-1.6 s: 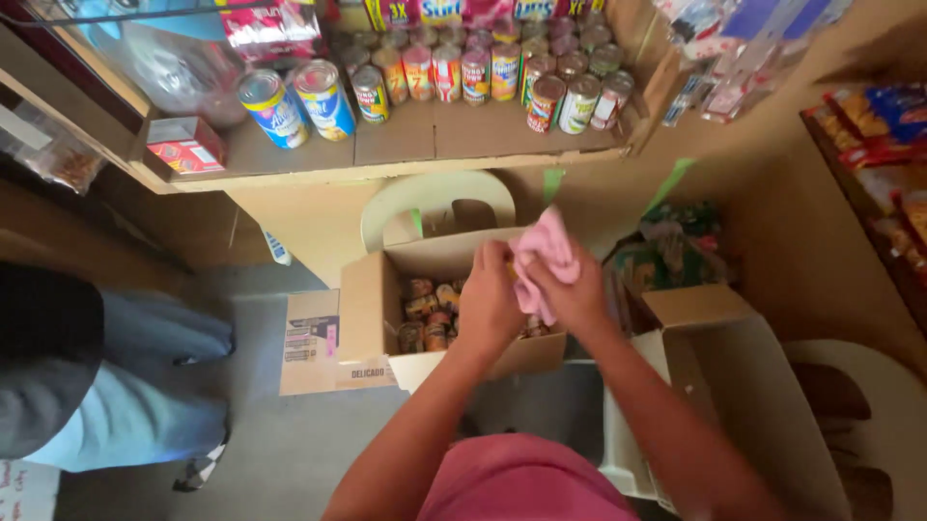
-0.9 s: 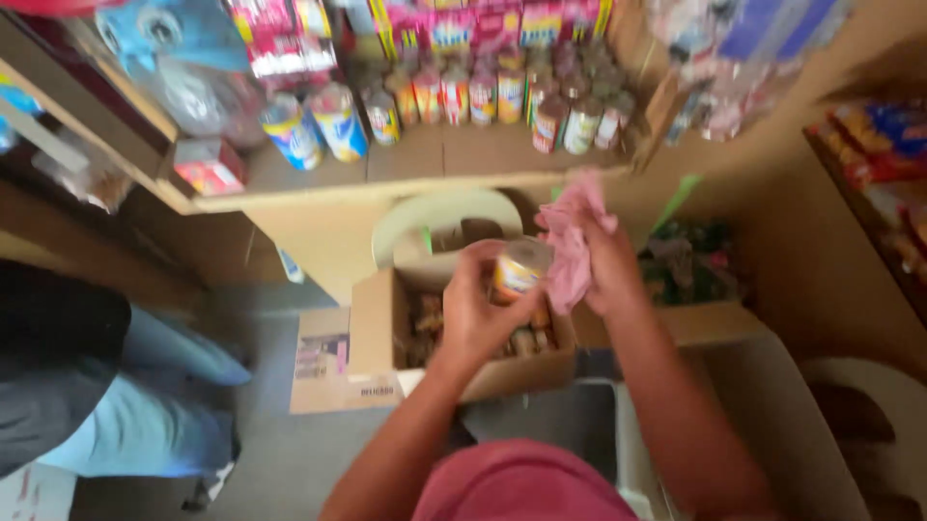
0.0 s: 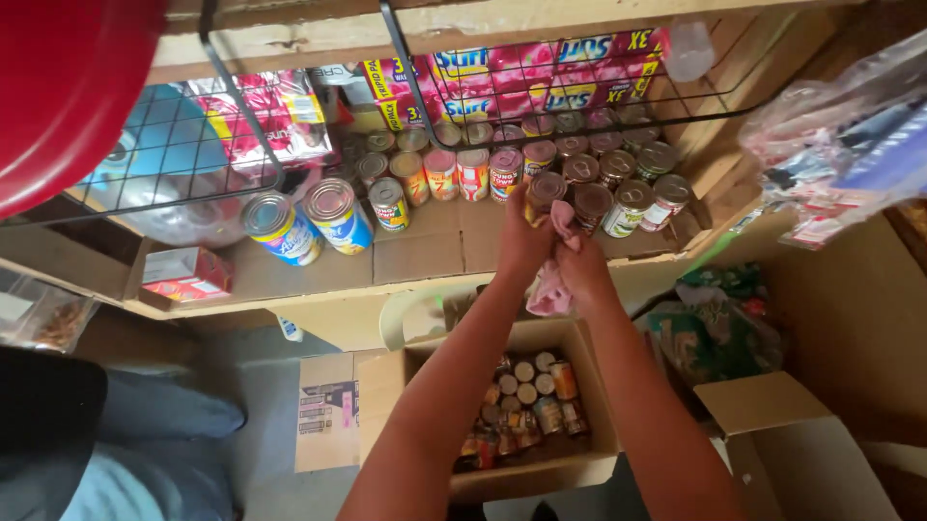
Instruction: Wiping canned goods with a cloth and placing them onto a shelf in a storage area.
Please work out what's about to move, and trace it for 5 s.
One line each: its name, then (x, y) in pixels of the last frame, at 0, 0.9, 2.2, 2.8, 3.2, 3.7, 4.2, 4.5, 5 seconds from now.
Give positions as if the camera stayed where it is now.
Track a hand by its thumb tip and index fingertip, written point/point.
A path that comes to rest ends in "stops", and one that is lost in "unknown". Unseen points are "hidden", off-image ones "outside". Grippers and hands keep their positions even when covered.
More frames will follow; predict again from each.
pink cloth: (552, 275) (547, 372) (513, 358) (595, 468) (631, 460) (672, 408) (596, 303) (599, 268) (607, 278)
yellow-orange labelled can: hidden hidden (520, 416) outside outside (576, 456) (581, 273) (583, 218) (580, 207)
left hand: (546, 219)/(525, 187) (496, 346)/(495, 349) (510, 391)/(531, 391) (574, 411)/(600, 413) (633, 451)/(601, 391) (558, 394)/(542, 362) (572, 244)/(574, 225) (573, 216)/(564, 197) (581, 232)/(552, 206)
right hand: (551, 242)/(548, 221) (532, 363)/(529, 357) (515, 371)/(510, 363) (605, 475)/(620, 455) (652, 445)/(638, 431) (669, 384)/(656, 391) (580, 287)/(593, 254) (596, 251)/(608, 234) (600, 244)/(608, 233)

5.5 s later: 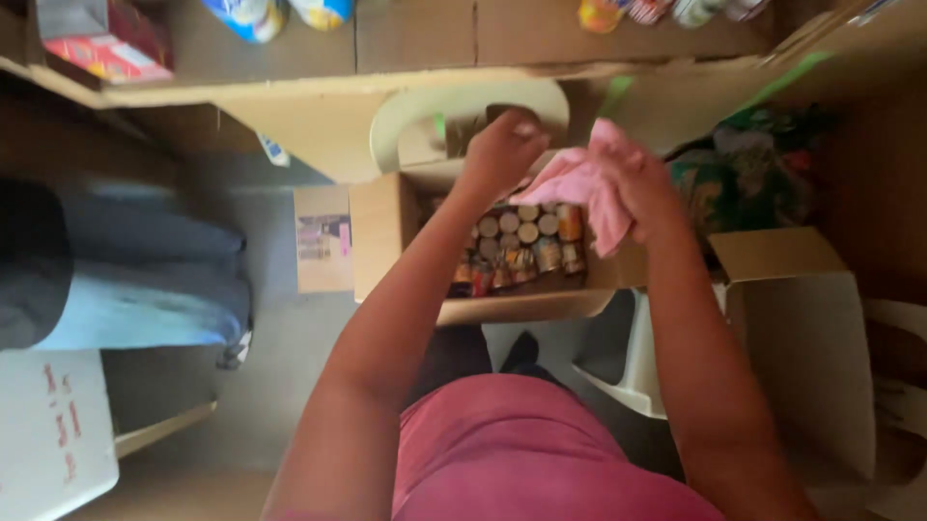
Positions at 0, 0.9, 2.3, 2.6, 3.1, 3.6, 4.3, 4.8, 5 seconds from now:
pink cloth: (591, 181) (479, 289) (657, 263) (663, 302) (689, 246) (596, 192) (557, 73) (555, 80) (563, 119)
red Young's Town sardine can: hidden hidden (602, 300) (581, 283) (569, 266) (538, 140) outside stops
left hand: (539, 140)/(527, 131) (446, 284)/(438, 280) (620, 245)/(600, 212) (553, 222)/(629, 225) (546, 211)/(599, 217) (519, 97)/(507, 67) outside outside (521, 36)/(517, 16)
right hand: (597, 157)/(599, 158) (472, 277)/(466, 266) (674, 211)/(642, 203) (721, 265)/(695, 245) (707, 223)/(703, 206) (592, 161)/(613, 125) (562, 34)/outside (558, 33)/outside (567, 96)/(561, 66)

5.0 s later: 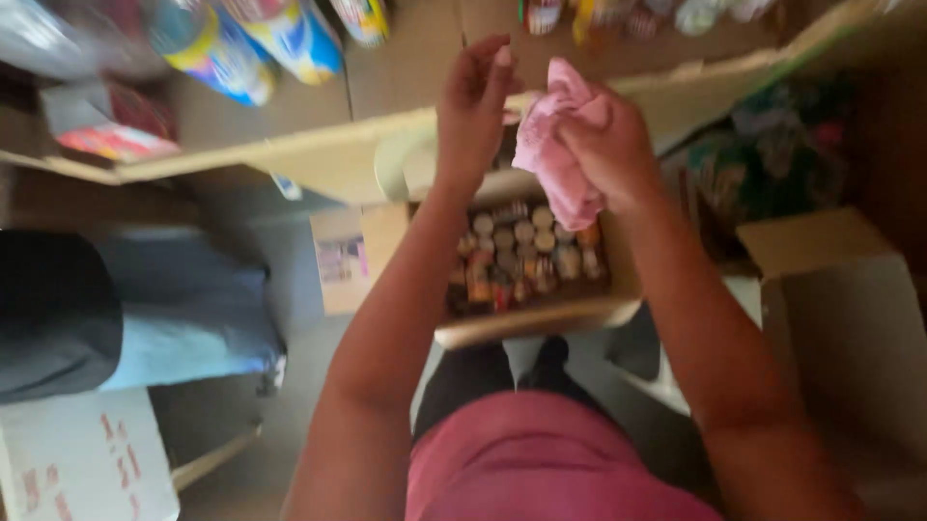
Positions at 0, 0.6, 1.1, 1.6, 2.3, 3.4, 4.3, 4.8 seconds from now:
pink cloth: (558, 145) (568, 277) (552, 286) (536, 207) (628, 247) (628, 268) (577, 156) (593, 191)
red Young's Town sardine can: hidden hidden hidden (557, 238) (600, 275) hidden (566, 5) (555, 49)
left hand: (510, 73)/(505, 52) (514, 261)/(510, 264) (536, 271)/(527, 248) (578, 254)/(579, 227) (578, 232)/(617, 239) (568, 203)/(614, 181) (569, 35)/outside (554, 100)/(521, 54)
right hand: (559, 124)/(551, 96) (557, 249)/(551, 237) (535, 260)/(532, 253) (560, 202)/(550, 199) (623, 214)/(611, 207) (612, 302)/(619, 280) (551, 108)/(584, 18) (588, 150)/(586, 121)

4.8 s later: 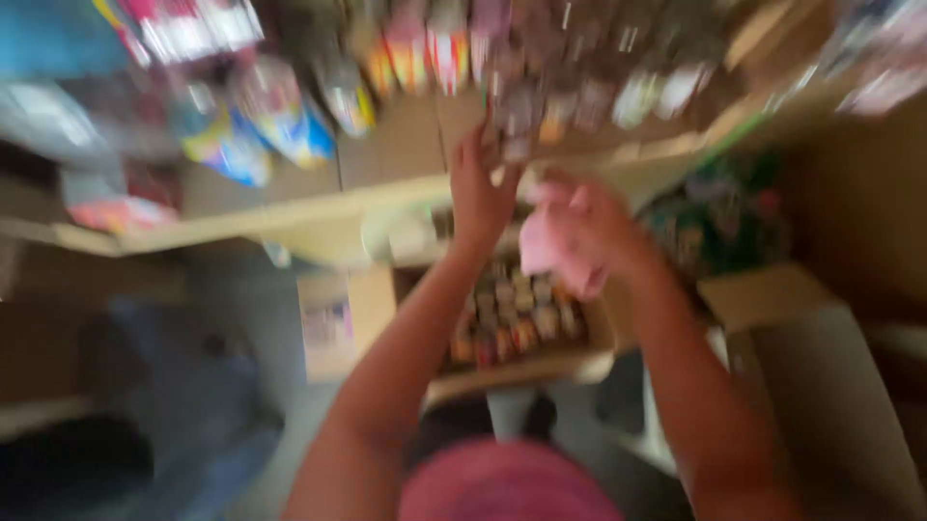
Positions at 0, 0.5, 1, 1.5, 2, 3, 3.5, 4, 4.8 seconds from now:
pink cloth: (559, 243) (573, 336) (557, 266) (535, 295) (562, 288) (578, 312) (666, 325) (637, 334) (587, 319)
yellow-orange labelled can: (560, 268) (560, 268) (555, 276) (547, 288) (538, 303) (535, 333) (565, 337) (551, 362) (515, 289)
left hand: (519, 162)/(488, 123) (503, 293)/(500, 281) (554, 307)/(549, 297) (548, 310)/(542, 303) (549, 303)/(557, 285) (559, 319)/(528, 247) (578, 340)/(547, 258) (580, 349)/(536, 267) (487, 251)/(520, 252)
right hand: (552, 206)/(550, 181) (558, 304)/(557, 293) (541, 289)/(540, 276) (532, 280)/(528, 267) (572, 240)/(562, 267) (577, 304)/(557, 289) (694, 293)/(652, 302) (667, 281)/(633, 293) (590, 299)/(592, 267)

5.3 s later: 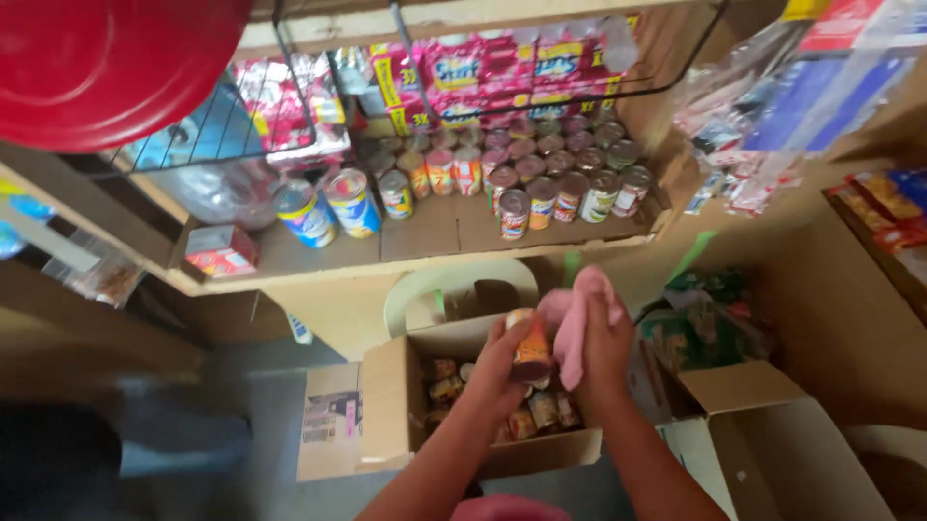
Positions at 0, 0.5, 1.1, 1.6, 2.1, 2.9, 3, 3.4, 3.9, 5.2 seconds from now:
pink cloth: (578, 318) (565, 337) (488, 290) (505, 299) (488, 288) (476, 282) (475, 283) (477, 283) (521, 327) (512, 409)
yellow-orange labelled can: (529, 346) (524, 364) (461, 201) (450, 191) (460, 194) (464, 190) (465, 192) (465, 188) (464, 199) (464, 199)
left hand: (524, 320)/(526, 314) (524, 343)/(524, 326) (468, 214)/(454, 186) (464, 218)/(437, 189) (475, 215)/(451, 186) (455, 217)/(453, 186) (454, 216)/(453, 186) (472, 211)/(454, 180) (468, 282)/(472, 266) (496, 403)/(483, 395)
right hand: (591, 297)/(576, 296) (568, 305)/(557, 303) (466, 267)/(475, 213) (491, 267)/(506, 238) (468, 261)/(482, 223) (452, 254)/(468, 210) (452, 253)/(468, 211) (453, 258)/(468, 215) (506, 303)/(507, 295) (517, 398)/(516, 390)

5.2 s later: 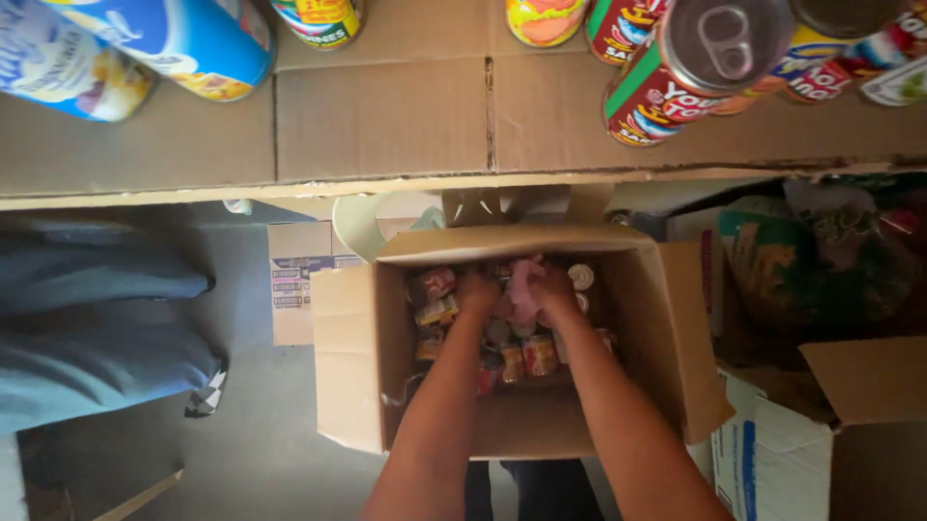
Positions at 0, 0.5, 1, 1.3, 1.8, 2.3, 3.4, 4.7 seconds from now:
pink cloth: (523, 291) (527, 293) (594, 378) (629, 407) outside outside outside (649, 353)
dark red sardine can: hidden hidden (537, 339) (571, 408) (605, 510) outside hidden (592, 61)
left hand: (507, 299)/(490, 279) (515, 265)/(502, 248) (524, 323)/(533, 301) (587, 448)/(621, 388) outside/(599, 485) outside (634, 515)/(652, 447) (541, 294)/(528, 258)
right hand: (532, 279)/(532, 266) (525, 288)/(535, 265) (598, 378)/(610, 331) (639, 387)/(656, 360) outside outside outside (665, 312)/(661, 289)

